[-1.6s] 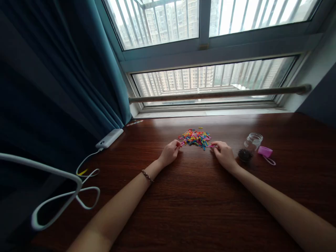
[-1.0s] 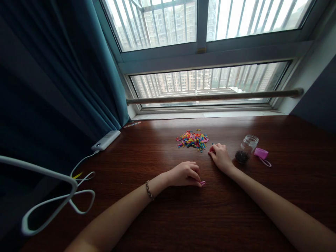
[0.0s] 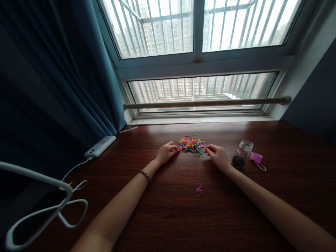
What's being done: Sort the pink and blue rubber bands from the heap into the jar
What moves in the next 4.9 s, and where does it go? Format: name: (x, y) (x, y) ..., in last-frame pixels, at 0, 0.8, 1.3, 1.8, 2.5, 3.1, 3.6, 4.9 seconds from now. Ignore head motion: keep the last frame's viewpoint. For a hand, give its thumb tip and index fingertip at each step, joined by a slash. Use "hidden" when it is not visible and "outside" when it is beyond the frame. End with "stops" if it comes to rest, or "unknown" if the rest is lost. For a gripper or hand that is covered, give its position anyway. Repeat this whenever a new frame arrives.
pink rubber band: (180, 148) (194, 161) (202, 186) hidden hidden hidden hidden hidden
pink rubber band: (204, 148) (204, 144) (205, 144) (197, 163) hidden hidden hidden hidden
pale pink rubber band: hidden hidden hidden hidden hidden (203, 149) (201, 147) (206, 191)
left hand: (179, 150)/(179, 150) (194, 162)/(194, 162) (202, 186)/(203, 185) (193, 163)/(193, 164) (173, 148)/(177, 146) (174, 149)/(179, 147) (171, 150)/(178, 146) (176, 147)/(177, 147)
right hand: (206, 149)/(203, 151) (206, 144)/(205, 145) (206, 143)/(205, 144) (198, 164)/(198, 164) (203, 152)/(203, 153) (204, 147)/(204, 148) (202, 146)/(202, 147) (200, 149)/(200, 151)

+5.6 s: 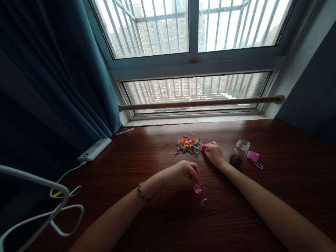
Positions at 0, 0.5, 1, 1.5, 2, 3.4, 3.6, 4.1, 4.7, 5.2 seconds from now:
pink rubber band: (202, 148) (203, 148) (197, 147) (205, 188) (205, 188) (205, 188) (205, 188) hidden hidden hidden
pink rubber band: hidden (178, 152) (176, 150) (179, 151) (200, 189) hidden hidden hidden hidden hidden
pink rubber band: hidden hidden hidden hidden hidden (176, 148) (179, 151) (205, 199) stops
pink rubber band: hidden hidden hidden hidden hidden (200, 145) (200, 146) (201, 145) (193, 173) hidden
left hand: (199, 190)/(199, 187) (178, 153)/(179, 152) (176, 150)/(176, 150) (180, 151)/(179, 150) (201, 189)/(201, 188) (175, 148)/(174, 148) (180, 151)/(179, 149) (205, 202)/(207, 198) (176, 151)/(175, 150) (174, 151)/(179, 150)
right hand: (204, 149)/(201, 149) (205, 149)/(202, 147) (199, 149)/(198, 147) (196, 153)/(195, 154) (195, 155)/(191, 148) (202, 147)/(200, 144) (202, 146)/(200, 146) (202, 145)/(200, 147) (196, 173)/(193, 176) (203, 146)/(201, 146)

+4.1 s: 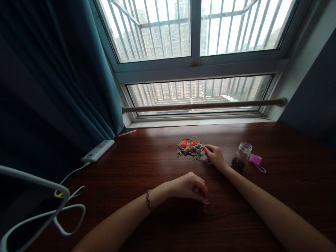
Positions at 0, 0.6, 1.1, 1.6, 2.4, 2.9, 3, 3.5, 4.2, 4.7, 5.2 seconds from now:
pink rubber band: (202, 147) (194, 175) hidden hidden hidden hidden hidden hidden hidden hidden hidden
pale pink rubber band: hidden hidden hidden (177, 150) (207, 197) stops
pink rubber band: hidden hidden hidden (203, 148) (203, 146) (203, 145) (202, 148) (194, 181) stops
pink rubber band: hidden hidden hidden hidden hidden hidden hidden hidden hidden (200, 149) (193, 178)
left hand: (207, 206)/(208, 202) (178, 153)/(176, 152) (176, 153)/(180, 152) (176, 151)/(177, 152) (204, 198)/(206, 196) (202, 202)/(208, 196) (197, 186)/(200, 180) (178, 155)/(183, 151) (178, 152)/(180, 150) (177, 149)/(178, 148) (183, 154)/(184, 153)
right hand: (203, 147)/(201, 149) (198, 176)/(195, 179) (205, 149)/(203, 148) (207, 150)/(203, 151) (209, 147)/(204, 146) (208, 147)/(204, 146) (207, 148)/(203, 147) (200, 170)/(198, 177) (205, 150)/(202, 150) (201, 150)/(202, 149) (195, 161)/(195, 166)

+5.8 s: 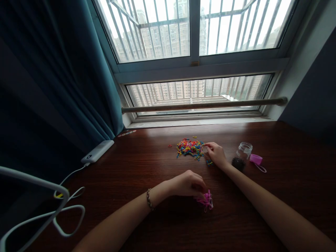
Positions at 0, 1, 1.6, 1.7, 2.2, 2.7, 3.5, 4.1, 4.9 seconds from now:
pink rubber band: hidden hidden (177, 153) (177, 154) (204, 196) hidden hidden hidden hidden
pink rubber band: hidden hidden (205, 146) (205, 147) (206, 150) (207, 148) (199, 184) hidden hidden
left hand: (205, 200)/(207, 195) (178, 155)/(182, 150) (178, 153)/(180, 152) (178, 153)/(180, 152) (203, 198)/(201, 196) (203, 198)/(199, 196) (179, 156)/(186, 151) (176, 157)/(184, 154) (177, 152)/(179, 148)
right hand: (207, 147)/(203, 146) (206, 149)/(202, 149) (208, 147)/(204, 146) (208, 147)/(205, 147) (209, 147)/(208, 148) (209, 146)/(208, 146) (202, 179)/(199, 182) (203, 149)/(202, 152) (205, 150)/(202, 150)

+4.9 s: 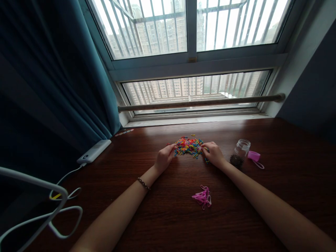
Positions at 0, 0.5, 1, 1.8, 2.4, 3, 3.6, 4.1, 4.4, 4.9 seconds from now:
pink rubber band: (175, 148) (206, 191) hidden hidden hidden hidden hidden hidden hidden hidden
pale pink rubber band: hidden (201, 146) (203, 144) (203, 180) stops
pink rubber band: hidden hidden hidden hidden hidden (199, 148) (194, 156) (196, 163) (195, 175) (195, 184)
pink rubber band: hidden hidden hidden hidden hidden hidden (174, 147) (173, 148) (175, 151) (197, 175)
left hand: (175, 150)/(177, 147) (204, 198)/(205, 197) (184, 161)/(188, 159) (182, 157)/(187, 150) (180, 155)/(182, 150) (180, 156)/(185, 150) (175, 148)/(174, 144) (174, 146)/(174, 147) (175, 147)/(176, 148) (196, 175)/(198, 177)
right hand: (203, 148)/(200, 148) (202, 150)/(200, 148) (205, 143)/(203, 143) (203, 146)/(201, 147) (202, 151)/(199, 152) (200, 148)/(201, 149) (195, 157)/(194, 158) (196, 164)/(198, 168) (199, 174)/(193, 174) (196, 155)/(191, 152)

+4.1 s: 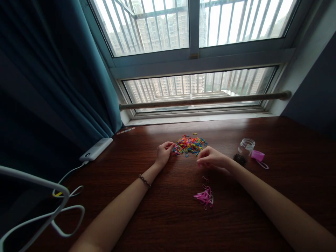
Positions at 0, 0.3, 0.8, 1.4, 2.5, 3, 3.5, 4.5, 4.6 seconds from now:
pink rubber band: (198, 162) (197, 174) (197, 184) (197, 184) (197, 184) (197, 184) (197, 184) hidden hidden
pink rubber band: (174, 147) (177, 150) (199, 175) hidden hidden hidden hidden hidden hidden
pink rubber band: hidden hidden hidden (199, 147) (194, 155) (194, 155) (200, 182) hidden hidden
left hand: (175, 145)/(176, 145) (177, 146)/(178, 147) (198, 175)/(200, 177) (177, 152)/(179, 152) (176, 149)/(175, 147) (176, 148)/(175, 148) (175, 147)/(176, 147) stops
right hand: (198, 163)/(200, 167) (201, 174)/(195, 174) (197, 154)/(193, 151) (202, 147)/(198, 147) (197, 158)/(195, 157) (197, 157)/(195, 156) (205, 177)/(200, 178) (197, 153)/(194, 151) (198, 153)/(195, 152)

